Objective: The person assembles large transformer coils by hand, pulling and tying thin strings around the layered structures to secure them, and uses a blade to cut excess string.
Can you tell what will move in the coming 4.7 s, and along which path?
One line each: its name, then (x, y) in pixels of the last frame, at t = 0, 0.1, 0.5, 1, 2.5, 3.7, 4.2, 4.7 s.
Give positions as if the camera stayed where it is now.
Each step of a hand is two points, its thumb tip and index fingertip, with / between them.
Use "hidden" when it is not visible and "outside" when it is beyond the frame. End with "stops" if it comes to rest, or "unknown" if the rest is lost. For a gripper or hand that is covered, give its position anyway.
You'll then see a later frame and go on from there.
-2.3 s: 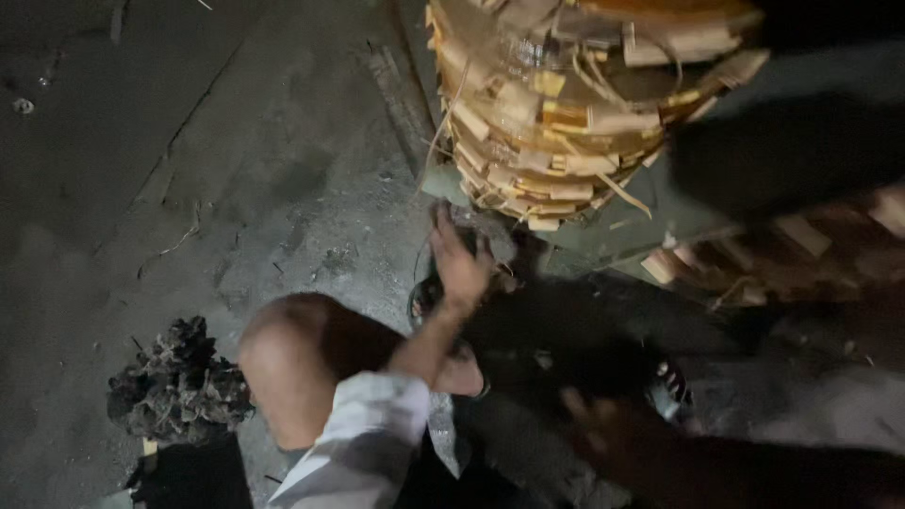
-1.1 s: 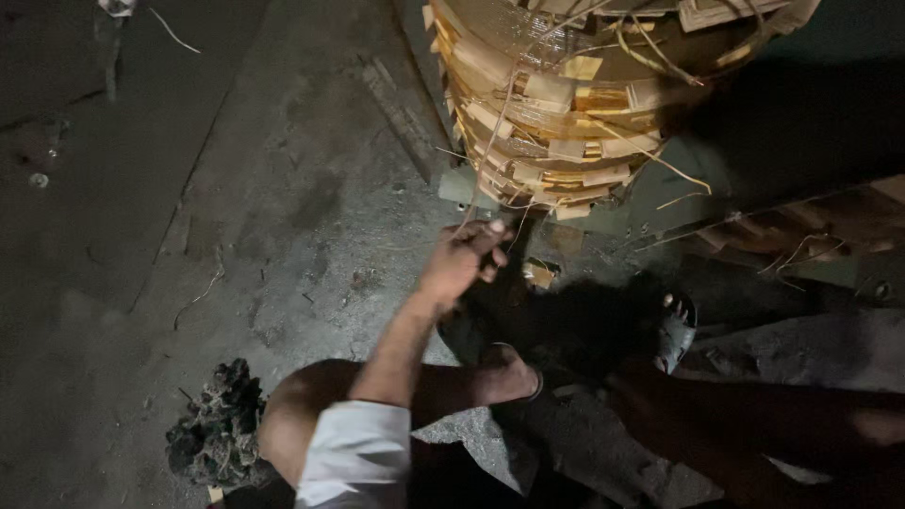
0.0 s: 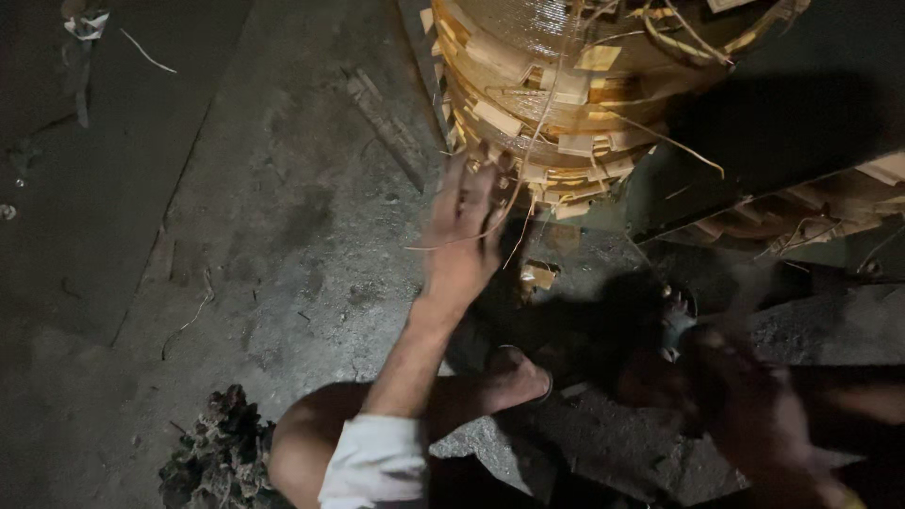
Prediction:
small metal knife: hidden (798, 312) (630, 347) (581, 261) (555, 219) hidden hidden hidden
left hand: (491, 214)/(479, 169) (496, 219)/(497, 155) (494, 235)/(495, 227) (495, 253)/(507, 250) (520, 299)/(531, 299) (495, 315)/(500, 319) (489, 323)/(493, 324) (488, 329)/(493, 329)
right hand: (688, 384)/(692, 354) (713, 395)/(721, 372) (621, 396)/(611, 367) (586, 286)/(581, 267) (571, 249)/(559, 219) (525, 324)/(523, 296) (539, 260)/(535, 238) (537, 291)/(523, 266)

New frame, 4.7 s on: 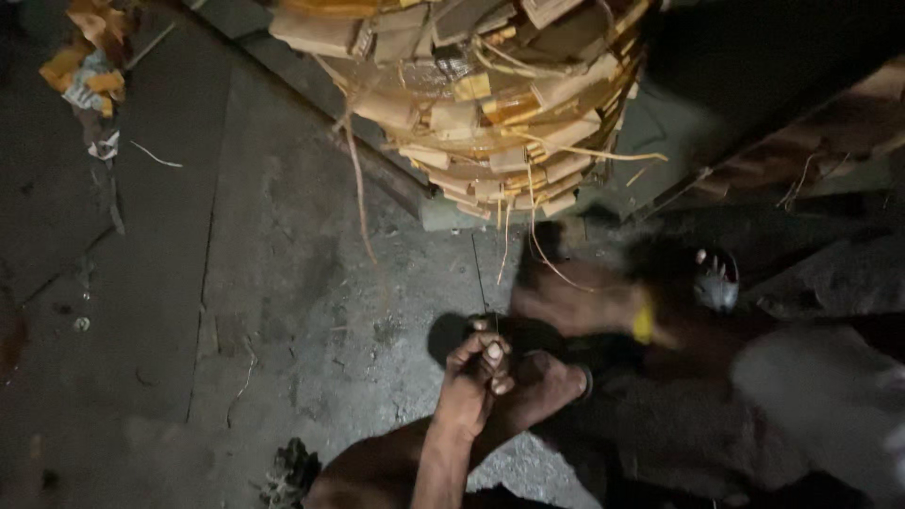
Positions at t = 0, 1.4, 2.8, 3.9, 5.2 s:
small metal knife: hidden (535, 250) hidden (508, 213) hidden
left hand: (496, 346)/(500, 346) (453, 335)/(458, 331) (493, 330)/(495, 328) (479, 340)/(484, 340) (492, 313)/(503, 303)
right hand: (538, 294)/(518, 273) (571, 274)/(558, 253) (526, 244)/(534, 254) (523, 234)/(533, 234) (540, 259)/(540, 253)

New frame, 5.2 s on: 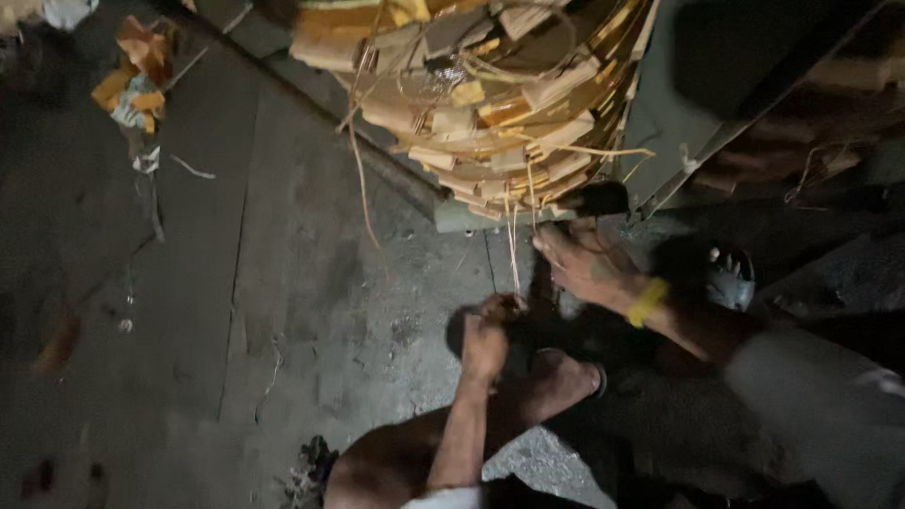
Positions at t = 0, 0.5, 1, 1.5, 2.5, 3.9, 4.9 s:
left hand: (500, 314)/(511, 304) (505, 315)/(510, 313) (503, 322)/(506, 314) (503, 324)/(507, 320) (496, 319)/(502, 320) (517, 321)/(523, 316) (499, 325)/(498, 331)
right hand: (546, 261)/(547, 255) (558, 264)/(555, 247) (533, 266)/(542, 259) (538, 265)/(532, 250) (539, 297)/(541, 291) (552, 262)/(554, 233) (536, 281)/(543, 275)

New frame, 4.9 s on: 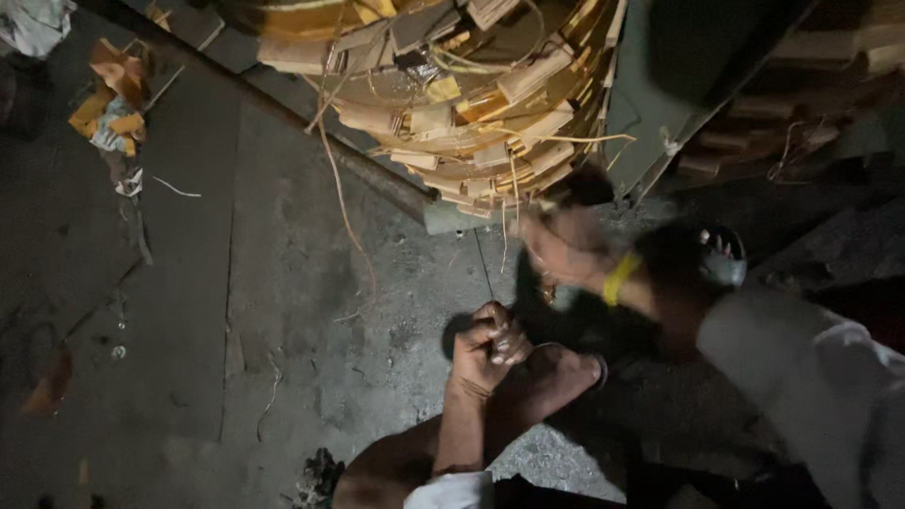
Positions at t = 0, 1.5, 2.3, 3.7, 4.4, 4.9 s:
left hand: (494, 329)/(493, 335) (493, 333)/(499, 330) (489, 314)/(503, 303) (480, 329)/(485, 326) stops
right hand: (529, 282)/(535, 275) (524, 289)/(526, 278) (534, 269)/(524, 246) (507, 305)/(508, 301) (537, 299)/(547, 302) (528, 273)/(521, 265)

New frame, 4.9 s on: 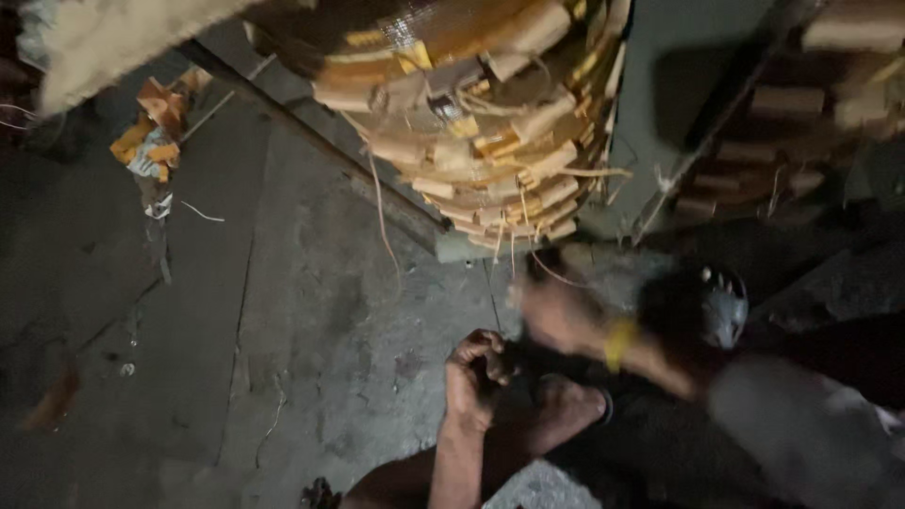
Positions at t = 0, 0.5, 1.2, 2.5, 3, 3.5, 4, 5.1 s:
small metal knife: hidden (527, 317) (516, 270) hidden (508, 246) (499, 354) (534, 317) hidden
left hand: (487, 347)/(491, 350) (432, 310)/(426, 291) (506, 345)/(519, 341) (476, 355)/(487, 348) (495, 365)/(502, 369) (469, 351)/(473, 362) (466, 330)/(470, 286) (518, 352)/(503, 354)
right hand: (531, 303)/(525, 296) (549, 335)/(544, 326) (554, 291)/(550, 279) (503, 328)/(502, 327) (521, 287)/(527, 286) (525, 350)/(519, 346) (551, 335)/(552, 332) (536, 305)/(527, 284)

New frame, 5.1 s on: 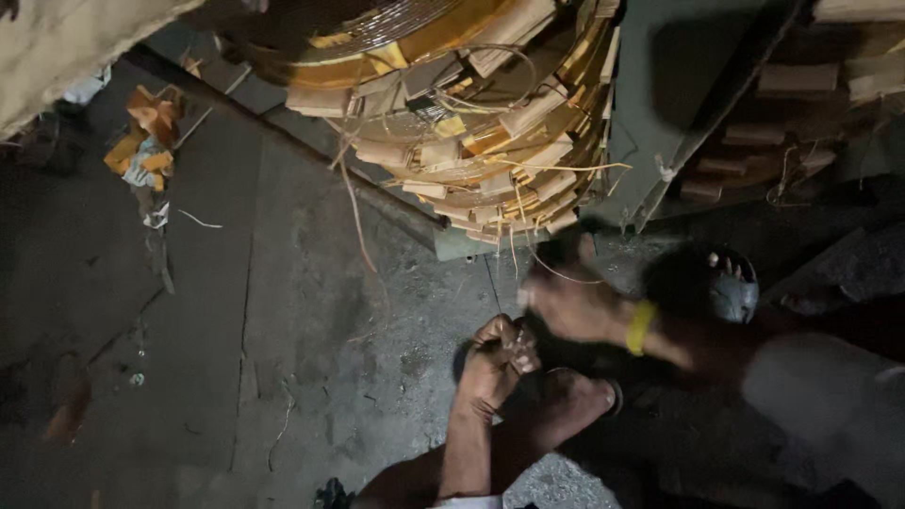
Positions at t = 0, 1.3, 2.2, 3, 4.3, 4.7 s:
left hand: (521, 346)/(506, 348) (519, 343)/(507, 347) (511, 326)/(525, 318) (501, 336)/(510, 329) (495, 329)/(506, 324) (504, 337)/(513, 332)
right hand: (538, 296)/(528, 275) (540, 310)/(538, 308) (551, 287)/(540, 266) (539, 299)/(534, 286) (559, 306)/(536, 283) (533, 275)/(547, 271)

